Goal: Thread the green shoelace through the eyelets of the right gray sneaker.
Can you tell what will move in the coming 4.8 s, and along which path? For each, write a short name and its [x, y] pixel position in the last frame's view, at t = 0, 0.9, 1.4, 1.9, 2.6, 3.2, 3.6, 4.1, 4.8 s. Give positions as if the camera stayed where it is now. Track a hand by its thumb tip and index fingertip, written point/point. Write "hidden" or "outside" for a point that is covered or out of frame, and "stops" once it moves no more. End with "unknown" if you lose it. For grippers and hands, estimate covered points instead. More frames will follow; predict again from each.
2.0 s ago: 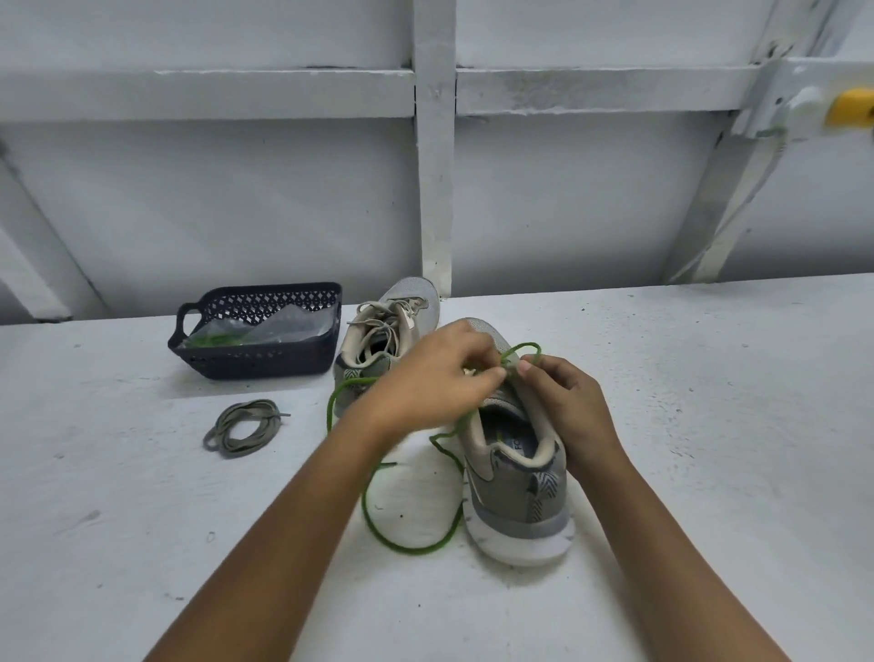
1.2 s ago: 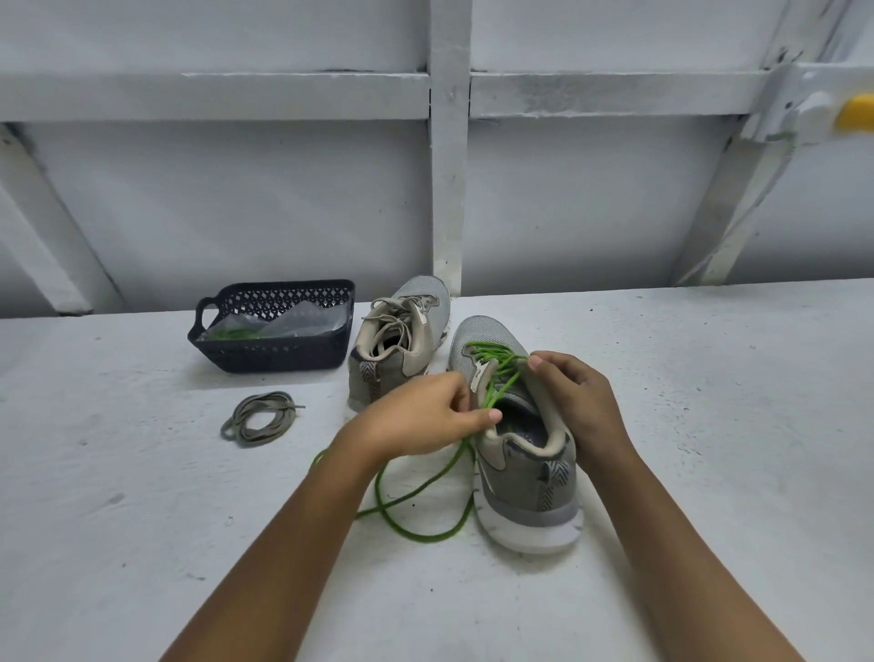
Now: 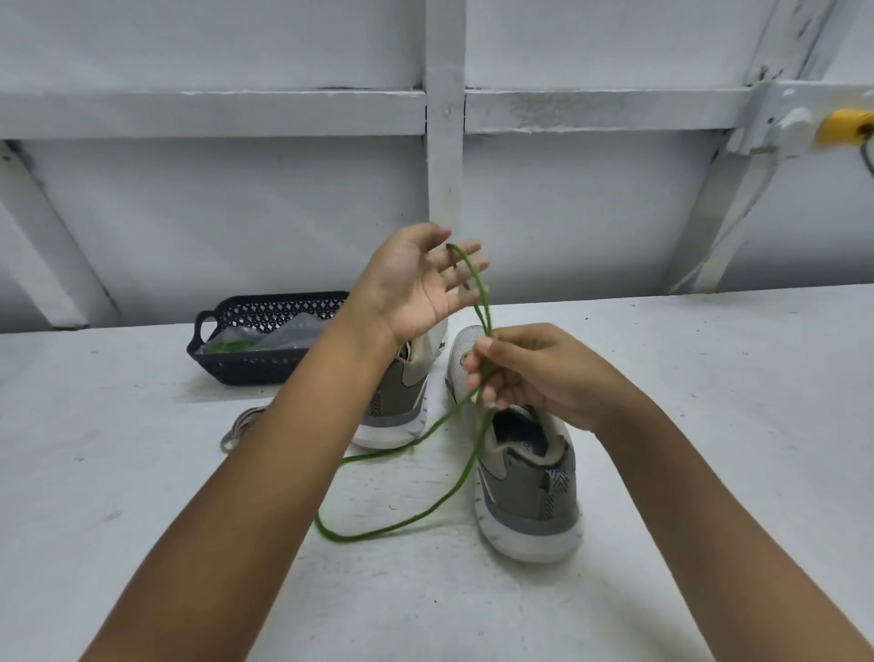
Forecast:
left hand: [454, 236]/[472, 240] [461, 358]/[476, 363] [463, 361]/[466, 347] [472, 361]/[475, 359] [484, 368]/[485, 368] [486, 379]/[485, 378] [481, 381]/[478, 365] stops
right hand: [472, 341]/[463, 371] [470, 308]/[471, 317] [484, 356]/[509, 390] [491, 363]/[490, 384] [497, 371]/[488, 379] [498, 382]/[500, 388] [557, 335]/[564, 352] [503, 374]/[511, 374] [515, 351]/[534, 371]

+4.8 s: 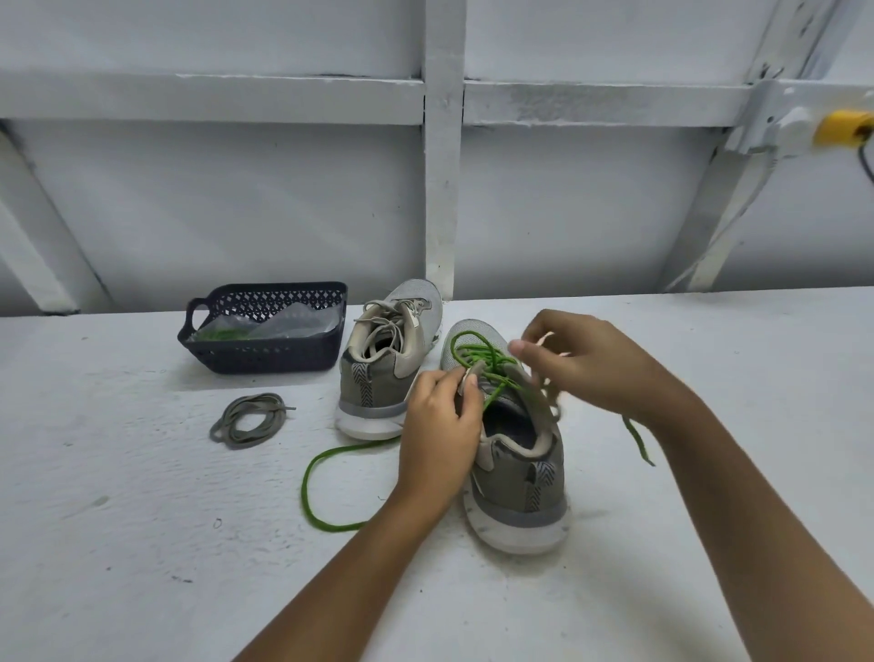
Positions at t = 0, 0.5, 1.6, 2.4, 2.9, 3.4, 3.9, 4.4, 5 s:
green shoelace: [489, 366] [484, 366] [503, 345] [490, 360] [499, 353] [500, 354] [501, 354] [494, 368] [523, 357]
left hand: [469, 374]/[472, 362] [470, 375]/[466, 360] [547, 375]/[548, 394] [445, 275]/[453, 291] [521, 375]/[518, 382] [516, 381]/[515, 378] [513, 382]/[516, 388] [373, 290]/[381, 302] [516, 374]/[513, 378]
right hand: [507, 344]/[525, 364] [511, 377]/[523, 396] [513, 269]/[503, 265] [525, 347]/[511, 345] [539, 363]/[536, 356] [533, 372]/[525, 367] [521, 372]/[516, 387] [524, 373]/[523, 377] [526, 372]/[523, 378]

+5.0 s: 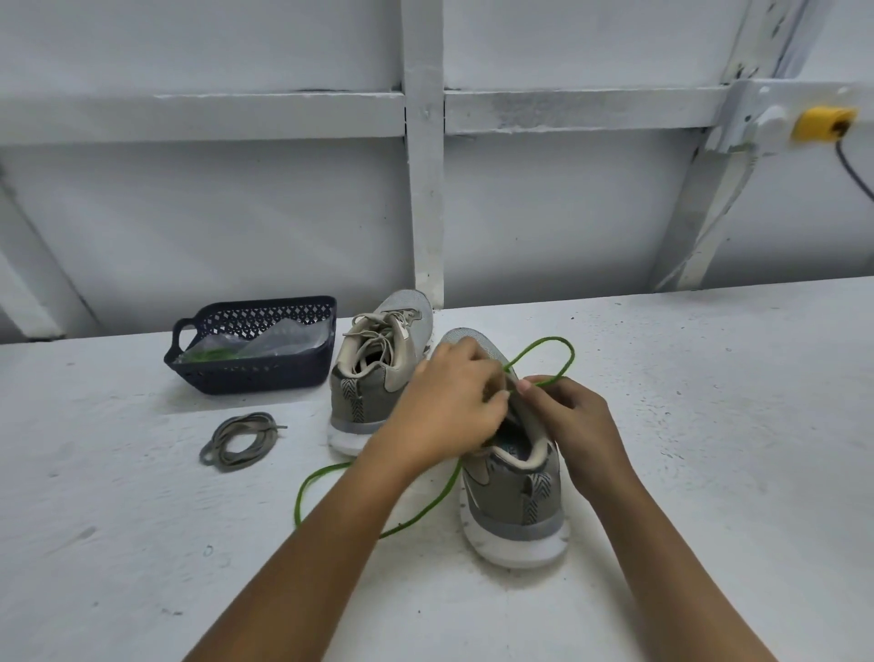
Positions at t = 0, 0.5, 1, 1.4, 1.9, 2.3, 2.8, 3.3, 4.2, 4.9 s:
green shoelace: [513, 366] [486, 397] [494, 375] [484, 380] [471, 401] [472, 360] [473, 370] [473, 368] stops
left hand: [507, 383]/[504, 388] [500, 369]/[491, 374] [506, 407]/[507, 420] [481, 404]/[444, 452] [484, 348]/[490, 369] [441, 273]/[476, 273] [450, 382]/[470, 388] [438, 371]/[445, 358] [434, 363]/[436, 360] [446, 372]/[438, 371]
right hand: [517, 380]/[515, 386] [515, 380]/[515, 385] [517, 383]/[516, 386] [518, 383]/[516, 386] [523, 360]/[523, 361] [445, 365]/[434, 395] [533, 274]/[519, 284] [487, 337]/[479, 331] [493, 373]/[485, 375] [471, 400]/[469, 393]

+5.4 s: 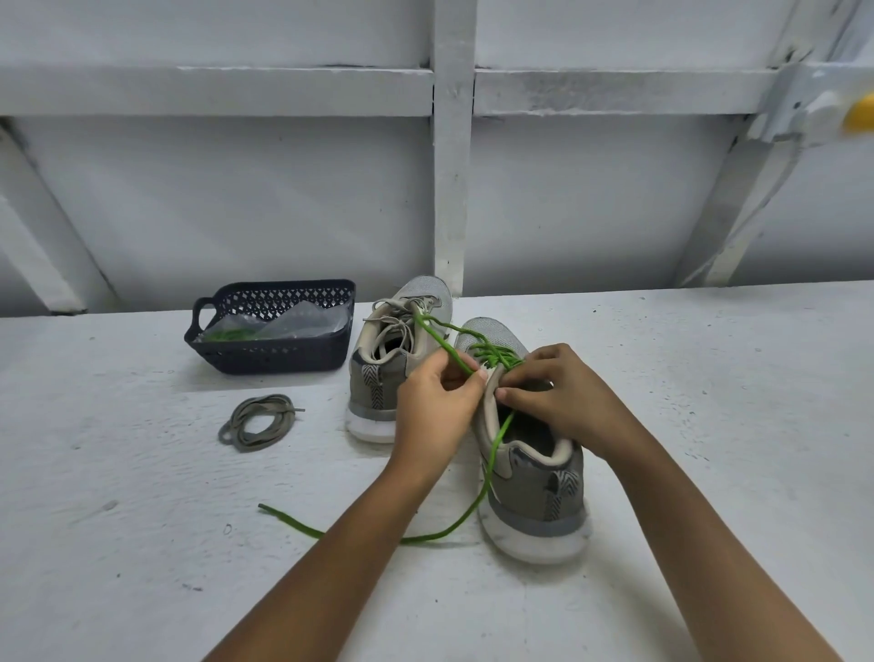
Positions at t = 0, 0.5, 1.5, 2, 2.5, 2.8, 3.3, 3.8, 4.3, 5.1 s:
green shoelace: [492, 358] [501, 363] [509, 371] [501, 366] [511, 381] [496, 362] [515, 384] [505, 370] [511, 370] [512, 365]
left hand: [484, 371]/[482, 372] [490, 385]/[475, 363] [489, 386]/[453, 358] [488, 384]/[464, 359] [490, 385]/[470, 361] [486, 386]/[474, 366] [490, 383]/[471, 360] [496, 386]/[474, 343] [476, 395]/[481, 368] [486, 362]/[498, 364]
right hand: [493, 392]/[494, 383] [525, 385]/[525, 389] [606, 344]/[592, 360] [501, 389]/[498, 386] [548, 339]/[559, 378] [490, 391]/[489, 380] [586, 346]/[599, 369] [520, 392]/[531, 362] [551, 395]/[534, 377] [546, 343]/[536, 359]

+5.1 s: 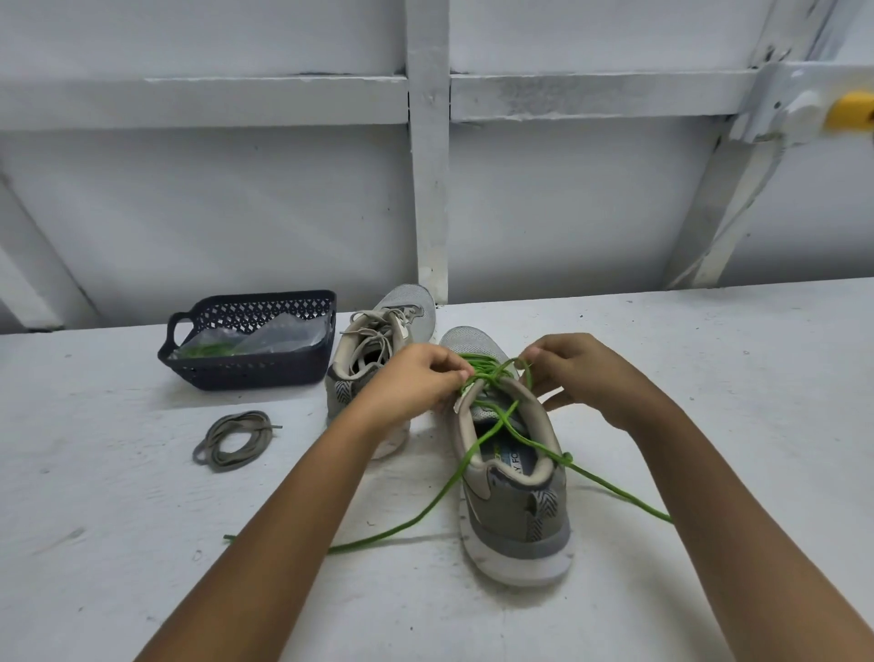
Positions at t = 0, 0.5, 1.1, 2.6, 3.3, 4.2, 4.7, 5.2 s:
left hand: [465, 374]/[477, 377] [470, 370]/[474, 373] [457, 372]/[461, 383] [464, 359]/[468, 370] [452, 360]/[467, 359] [459, 370]/[474, 373] [477, 372]/[485, 376] [467, 356]/[475, 371]
right hand: [527, 353]/[516, 370] [512, 365]/[511, 373] [501, 369]/[497, 381] [502, 369]/[499, 383] [508, 363]/[496, 367] [504, 357]/[501, 362] [498, 359]/[496, 363] [496, 357]/[498, 363]

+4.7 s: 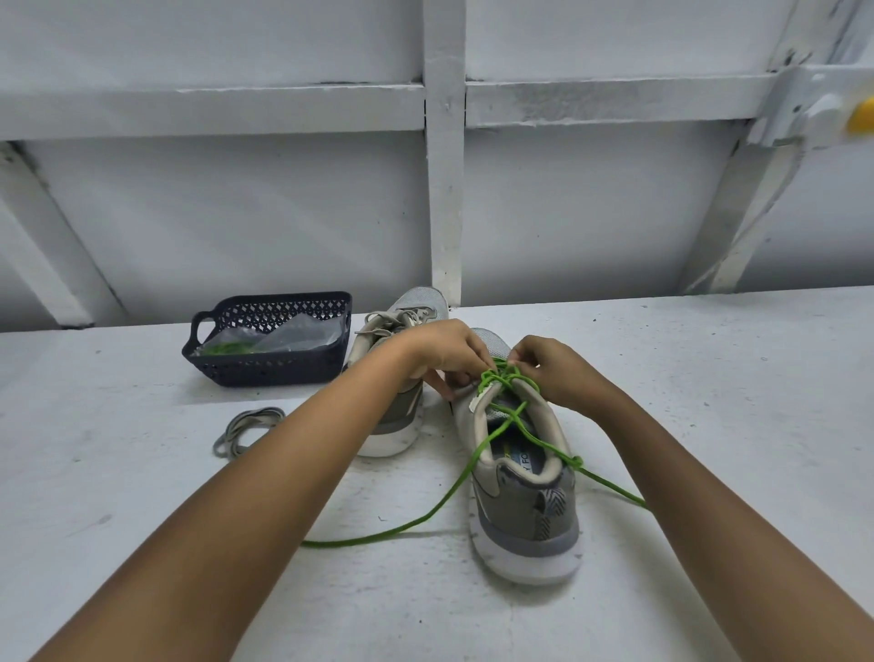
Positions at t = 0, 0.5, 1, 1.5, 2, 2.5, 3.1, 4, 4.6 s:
left hand: [488, 373]/[496, 377] [478, 358]/[487, 372] [465, 346]/[475, 355] [466, 361]/[479, 365] [470, 350]/[473, 352] [497, 409]/[468, 368] [457, 432]/[456, 380] [505, 423]/[464, 405] [489, 390]/[485, 379]
right hand: [509, 361]/[508, 364] [507, 359]/[509, 365] [507, 356]/[509, 369] [509, 364]/[506, 369] [511, 353]/[510, 358] [520, 411]/[509, 389] [552, 416]/[528, 378] [515, 404]/[527, 413] [525, 401]/[536, 418]

